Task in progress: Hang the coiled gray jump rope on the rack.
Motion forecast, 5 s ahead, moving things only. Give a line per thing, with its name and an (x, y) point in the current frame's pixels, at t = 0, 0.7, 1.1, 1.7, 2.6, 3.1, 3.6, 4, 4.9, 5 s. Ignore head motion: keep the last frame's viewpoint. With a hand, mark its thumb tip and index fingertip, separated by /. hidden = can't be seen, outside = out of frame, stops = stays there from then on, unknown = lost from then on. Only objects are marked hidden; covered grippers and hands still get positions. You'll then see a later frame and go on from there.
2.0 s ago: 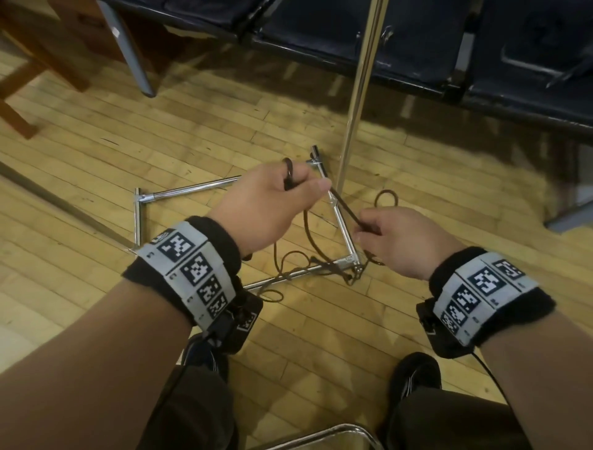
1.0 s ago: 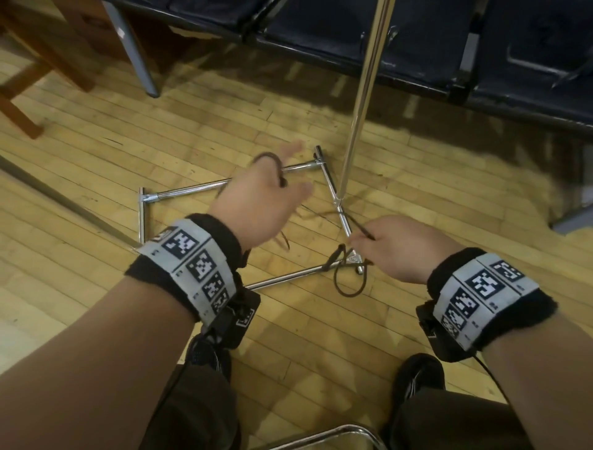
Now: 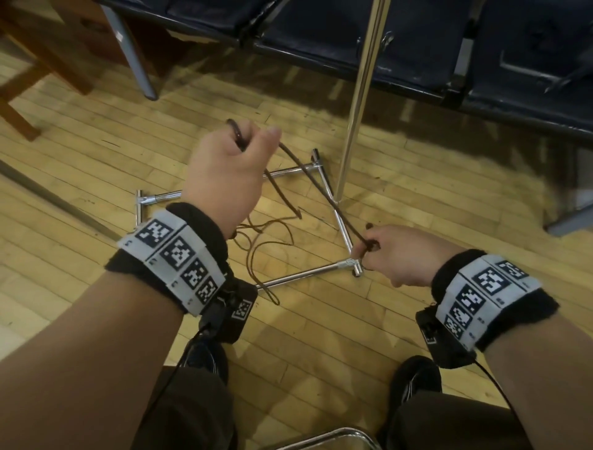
gray jump rope with dark handles: (287, 206) (320, 260) (329, 257) (337, 249) (332, 240) (343, 232) (330, 229) (328, 237) (311, 195) (312, 200)
left hand: (271, 122)/(270, 156) (342, 227)/(323, 243) (341, 236)/(325, 248) (334, 266)/(312, 281) (340, 199)/(330, 220) (352, 231)/(351, 238) (327, 211)/(332, 235) (333, 205)/(326, 231) (310, 153)/(313, 173) (305, 153)/(306, 174)
right hand: (363, 252)/(350, 251) (347, 232)/(334, 238) (364, 207)/(344, 216) (372, 197)/(350, 201) (360, 193)/(349, 214) (368, 185)/(347, 199) (379, 178)/(359, 158) (348, 210)/(345, 229) (340, 223)/(322, 216) (328, 226)/(325, 220)

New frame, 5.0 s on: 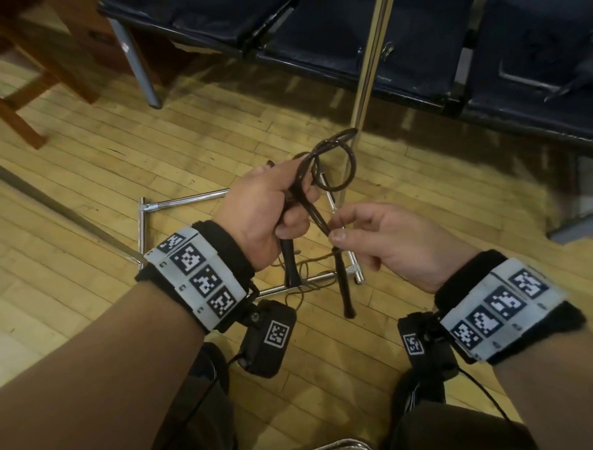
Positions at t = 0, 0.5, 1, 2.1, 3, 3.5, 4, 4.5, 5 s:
gray jump rope with dark handles: (312, 211) (311, 205) (309, 202) (314, 204) (291, 193) (302, 185) (319, 189) (289, 180) (303, 178)
left hand: (305, 164)/(307, 186) (305, 162)/(308, 182) (293, 146)/(299, 170) (326, 175)/(331, 192) (302, 157)/(302, 158) (287, 149)/(293, 154) (315, 165)/(331, 177) (284, 146)/(296, 150) (289, 143)/(295, 153)
right hand: (329, 237)/(326, 230) (342, 214)/(337, 224) (353, 208)/(350, 239) (343, 202)/(338, 230) (348, 207)/(336, 232) (352, 210)/(344, 237) (346, 207)/(339, 235) (360, 193)/(350, 221) (352, 201)/(352, 236)

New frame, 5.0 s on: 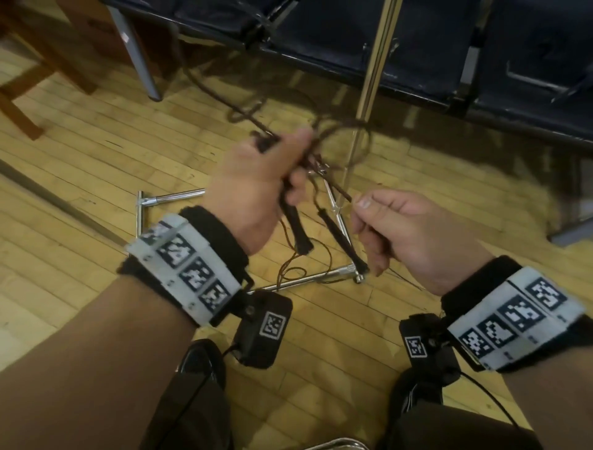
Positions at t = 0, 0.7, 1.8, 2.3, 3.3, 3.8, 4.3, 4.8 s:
gray jump rope with dark handles: (309, 174) (322, 206) (319, 194) (315, 188) (305, 181) (265, 191) (273, 196) (305, 221)
left hand: (294, 138)/(300, 148) (343, 180)/(343, 200) (312, 150)/(321, 190) (305, 153)/(316, 185) (331, 157)/(343, 193) (238, 116)/(268, 146) (216, 106)/(241, 129) (300, 165)/(314, 181)
right hand: (358, 200)/(357, 236) (350, 210)/(348, 239) (363, 187)/(352, 221) (358, 203)/(349, 231) (357, 198)/(351, 229) (356, 202)/(356, 237) (351, 213)/(351, 246) (365, 198)/(359, 230)

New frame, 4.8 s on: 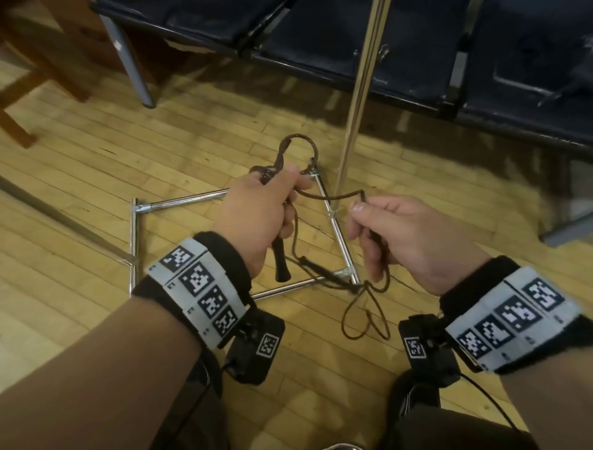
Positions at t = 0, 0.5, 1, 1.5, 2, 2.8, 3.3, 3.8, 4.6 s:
gray jump rope with dark handles: (296, 227) (268, 208) (322, 229) (319, 238) (313, 243) (322, 227) (320, 232) (318, 239) (317, 229)
left hand: (291, 172)/(305, 187) (240, 143)/(266, 160) (344, 210)/(338, 230) (309, 198)/(314, 228) (335, 214)/(345, 240) (326, 209)/(328, 212) (323, 189)/(345, 218) (325, 192)/(340, 222) (314, 195)/(317, 211)
right hand: (356, 204)/(350, 236) (370, 185)/(359, 218) (336, 223)/(327, 232) (443, 161)/(420, 175) (358, 187)/(337, 202) (400, 170)/(378, 184) (384, 169)/(352, 186) (348, 210)/(345, 201) (372, 208)/(364, 196)

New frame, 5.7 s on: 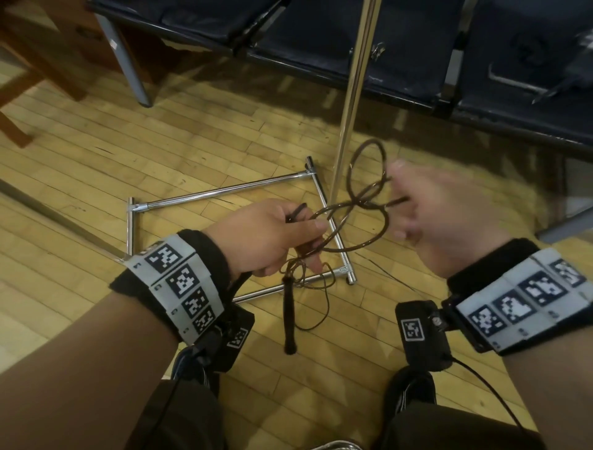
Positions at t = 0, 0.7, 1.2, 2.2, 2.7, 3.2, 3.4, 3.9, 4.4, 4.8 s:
gray jump rope with dark handles: (324, 241) (308, 241) (306, 240) (317, 232) (310, 223) (303, 238) (306, 237) (312, 238) (277, 229) (315, 216)
left hand: (324, 218)/(316, 241) (325, 205)/(317, 233) (323, 197)/(316, 225) (328, 197)/(322, 230) (295, 184)/(293, 216) (323, 177)/(321, 223) (320, 180)/(318, 217) (281, 190)/(283, 215) (228, 169)/(230, 174) (310, 206)/(320, 208)
right hand: (399, 155)/(384, 181) (367, 201)/(351, 192) (352, 221)/(342, 218) (380, 174)/(366, 186) (392, 175)/(383, 185) (311, 231)/(307, 231) (333, 205)/(327, 230) (435, 149)/(413, 166) (406, 178)/(400, 192) (366, 187)/(355, 202)

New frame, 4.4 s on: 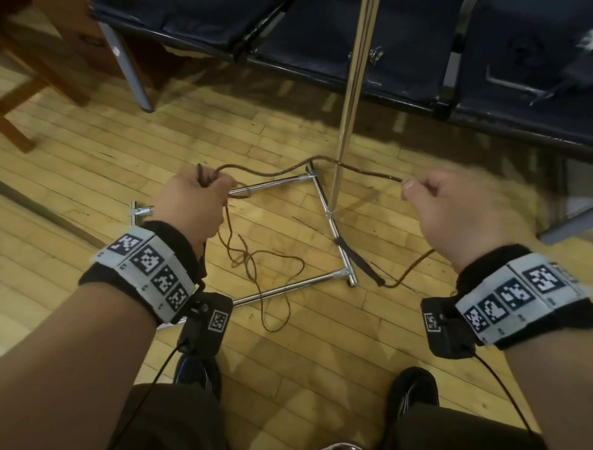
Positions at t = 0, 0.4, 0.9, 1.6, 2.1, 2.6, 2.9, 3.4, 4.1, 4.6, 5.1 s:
gray jump rope with dark handles: (278, 232) (315, 219) (327, 235) (298, 244) (307, 247) (320, 260) (310, 271) (313, 236) (326, 265) (338, 281) (349, 257)
left hand: (229, 173)/(231, 178) (310, 208)/(320, 211) (335, 243)/(330, 252) (304, 179)/(310, 197) (334, 207)/(325, 210) (331, 263)/(341, 268) (289, 187)/(303, 190) (269, 124)/(284, 119) (338, 271)/(322, 257) (338, 286)/(317, 289) (360, 256)/(341, 255)
right hand: (405, 180)/(399, 194) (365, 190)/(355, 205) (426, 153)/(409, 157) (316, 256)/(324, 239) (297, 260)/(303, 268) (348, 195)/(332, 181) (317, 226)/(317, 252) (318, 190)/(290, 226) (320, 210)/(313, 226) (317, 242)/(326, 259) (360, 223)/(353, 253)

